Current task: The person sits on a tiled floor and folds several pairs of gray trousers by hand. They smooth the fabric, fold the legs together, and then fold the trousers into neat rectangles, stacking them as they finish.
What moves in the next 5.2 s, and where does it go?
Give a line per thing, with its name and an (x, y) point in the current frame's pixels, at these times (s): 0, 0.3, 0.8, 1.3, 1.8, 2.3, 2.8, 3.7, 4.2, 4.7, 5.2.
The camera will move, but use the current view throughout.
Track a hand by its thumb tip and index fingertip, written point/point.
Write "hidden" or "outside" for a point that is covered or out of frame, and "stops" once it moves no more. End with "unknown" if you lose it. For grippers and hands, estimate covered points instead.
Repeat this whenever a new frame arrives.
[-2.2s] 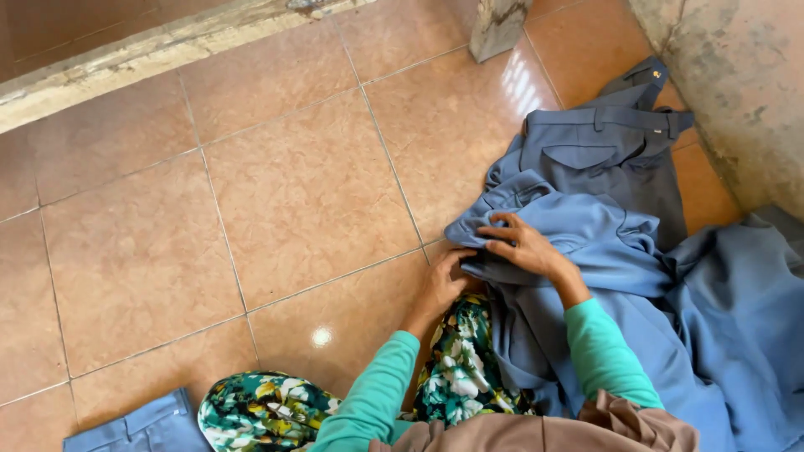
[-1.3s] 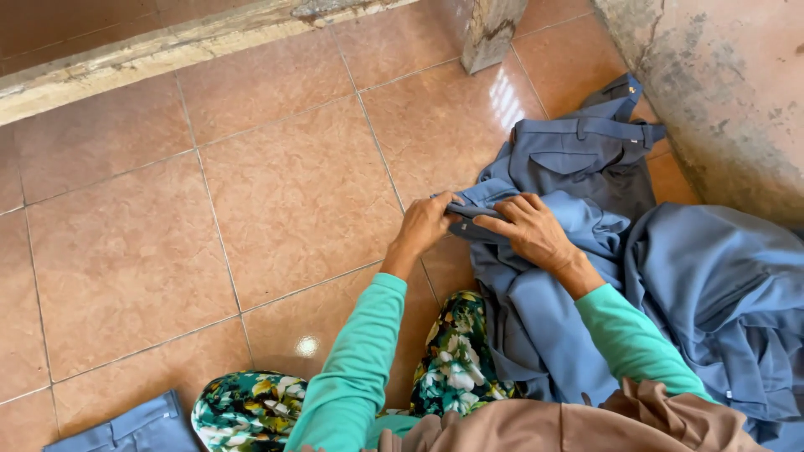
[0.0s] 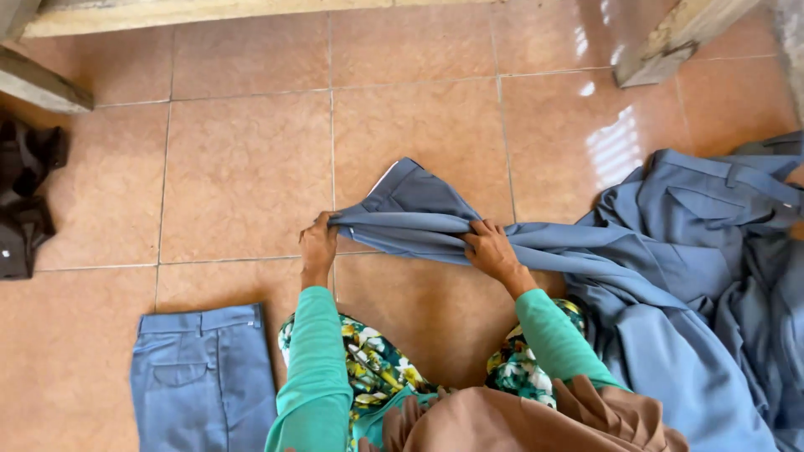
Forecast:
gray-blue trousers: (471, 236) (461, 242) (401, 242) (386, 259) (392, 247) (396, 248) (405, 249) (410, 248) (407, 250) (342, 259) (354, 269)
left hand: (337, 224)/(338, 216) (309, 232)/(311, 222) (247, 273)/(250, 260) (287, 275)/(292, 268) (256, 240)/(229, 239) (312, 240)/(311, 234) (240, 269)/(261, 264) (286, 282)/(258, 291) (362, 250)/(371, 269) (260, 261)/(273, 279) (294, 259)/(297, 277)
right hand: (467, 250)/(466, 240) (480, 248)/(481, 236) (411, 270)/(404, 266) (345, 244)/(344, 237) (342, 242)/(341, 221) (339, 222)/(339, 205) (282, 242)/(272, 218) (415, 271)/(406, 264) (414, 267)/(411, 268) (445, 275)/(429, 249) (455, 281)/(458, 235)

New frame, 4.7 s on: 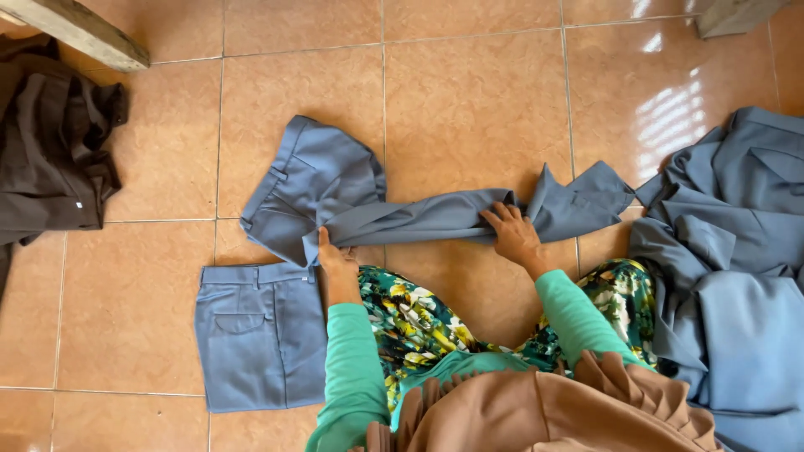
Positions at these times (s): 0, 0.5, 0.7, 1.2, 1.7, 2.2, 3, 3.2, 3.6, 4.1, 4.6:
gray-blue trousers: (396, 220) (407, 231) (407, 233) (398, 210) (393, 214) (391, 215) (413, 196) (414, 197) (412, 196) (415, 198) (412, 207)
left hand: (319, 218)/(327, 238) (351, 218)/(349, 238) (349, 225)/(347, 238) (298, 220)/(318, 222) (350, 235)/(324, 231) (349, 207)/(350, 194) (348, 238)/(346, 224) (368, 248)/(366, 230) (436, 244)/(434, 261) (395, 217)/(390, 217) (396, 234)/(370, 253)
right hand: (500, 239)/(484, 213) (509, 247)/(514, 199) (507, 264)/(519, 231) (526, 266)/(520, 263) (502, 175)/(498, 169) (460, 187)/(445, 171) (591, 232)/(587, 222) (599, 238)/(594, 224) (590, 220)/(588, 210) (610, 249)/(597, 244) (614, 242)/(613, 230)

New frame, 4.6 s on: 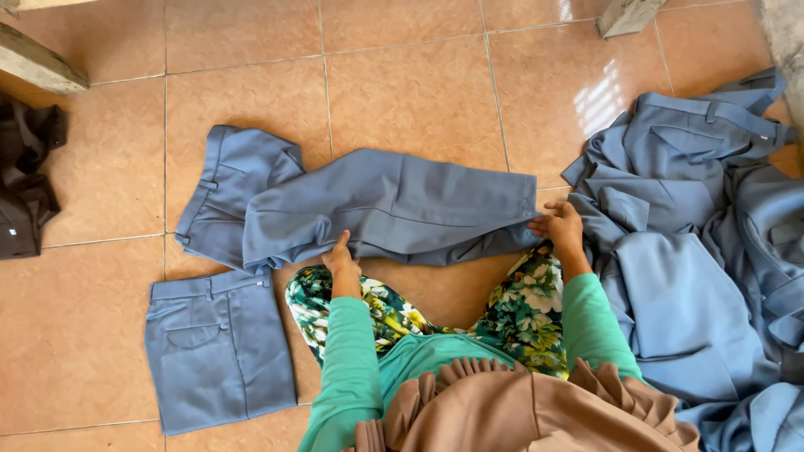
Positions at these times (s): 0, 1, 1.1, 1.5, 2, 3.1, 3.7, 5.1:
gray-blue trousers: (362, 201) (336, 195) (336, 199) (339, 202) (343, 203) (353, 207) (354, 204) (393, 195)
left hand: (349, 229)/(326, 252) (273, 215)/(260, 228) (277, 225)/(265, 238) (288, 241)/(262, 251) (336, 239)/(304, 250) (339, 255)/(304, 250) (369, 248)/(364, 217) (400, 224)/(388, 210)
right hand: (547, 218)/(545, 207) (484, 279)/(482, 287) (473, 292)/(469, 288) (480, 226)/(486, 210) (453, 181)/(460, 162) (513, 227)/(521, 210) (493, 209)/(508, 202) (518, 212)/(530, 197)

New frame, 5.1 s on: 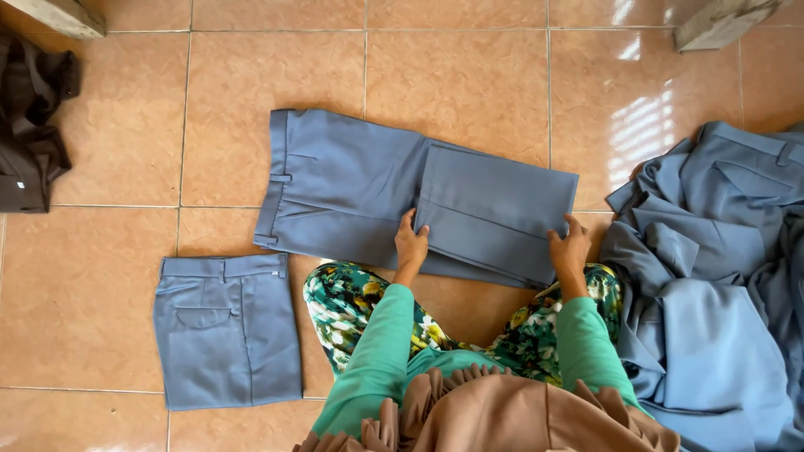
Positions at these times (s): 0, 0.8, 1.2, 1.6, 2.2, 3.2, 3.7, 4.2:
gray-blue trousers: (421, 195) (479, 200) (431, 198) (427, 199) (456, 208) (448, 201) (445, 212) (427, 236)
left hand: (424, 226)/(413, 209) (503, 261)/(503, 241) (348, 209)/(368, 216) (356, 232)/(344, 224) (421, 250)/(395, 248) (450, 276)/(448, 301) (446, 265)/(424, 255) (385, 273)/(383, 256)
right hand: (551, 231)/(566, 215) (567, 194)/(576, 176) (423, 228)/(424, 196) (454, 279)/(462, 242) (484, 283)/(503, 238) (470, 271)/(475, 260) (492, 238)/(489, 236) (503, 191)/(509, 183)

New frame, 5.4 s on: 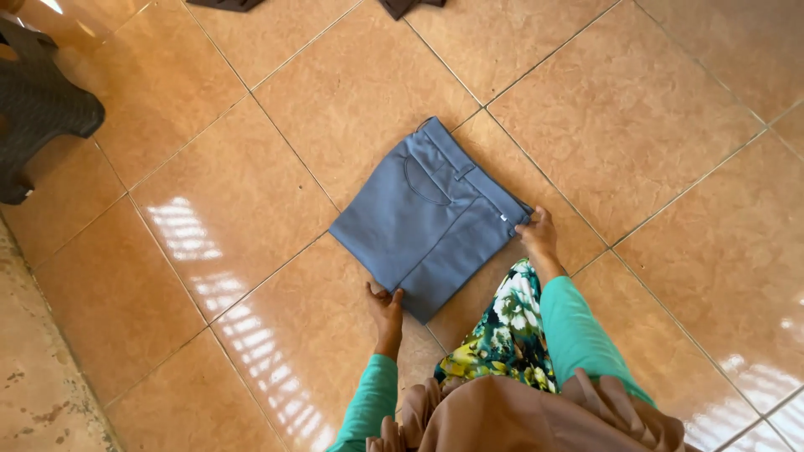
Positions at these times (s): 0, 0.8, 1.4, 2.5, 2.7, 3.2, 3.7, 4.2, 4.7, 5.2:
gray-blue trousers: (430, 220) (426, 203) (582, 254) stops
left hand: (400, 289)/(364, 281) (388, 268)/(358, 252) (470, 216)/(448, 190) (673, 297)/(680, 258) (739, 363)/(757, 325) outside outside outside outside (746, 445)/(721, 421)
right hand: (514, 226)/(537, 206) (502, 223)/(515, 197) (497, 224)/(506, 192) (687, 313)/(730, 298) (753, 384)/outside outside outside outside outside outside

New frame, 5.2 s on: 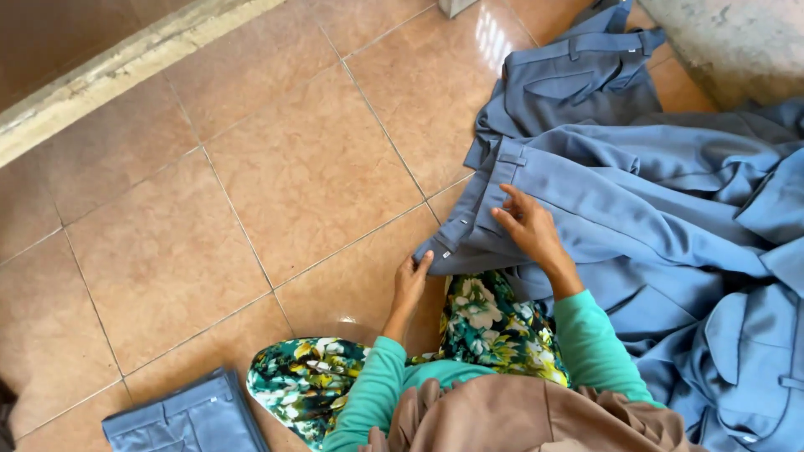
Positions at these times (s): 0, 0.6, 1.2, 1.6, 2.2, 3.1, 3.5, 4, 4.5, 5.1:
gray-blue trousers: (616, 207) (613, 205) (553, 206) (525, 194) (511, 203) (418, 202) (418, 199) (414, 205) (399, 211) (324, 248)
left hand: (430, 249)/(424, 247) (424, 223)/(423, 212) (392, 248)/(368, 255) (366, 228)/(351, 238) (333, 246)/(329, 253) (220, 305)/(223, 315) (285, 296)/(311, 287) (306, 290)/(307, 299) (339, 283)/(343, 280) (240, 315)/(244, 329)
right hand: (494, 212)/(504, 186) (491, 177)/(496, 168) (384, 187)/(384, 177) (334, 182)/(332, 172) (351, 248)/(347, 239) (394, 258)/(382, 247) (399, 239)/(401, 237) (372, 199)/(374, 196) (371, 252)/(372, 251) (388, 271)/(371, 262)

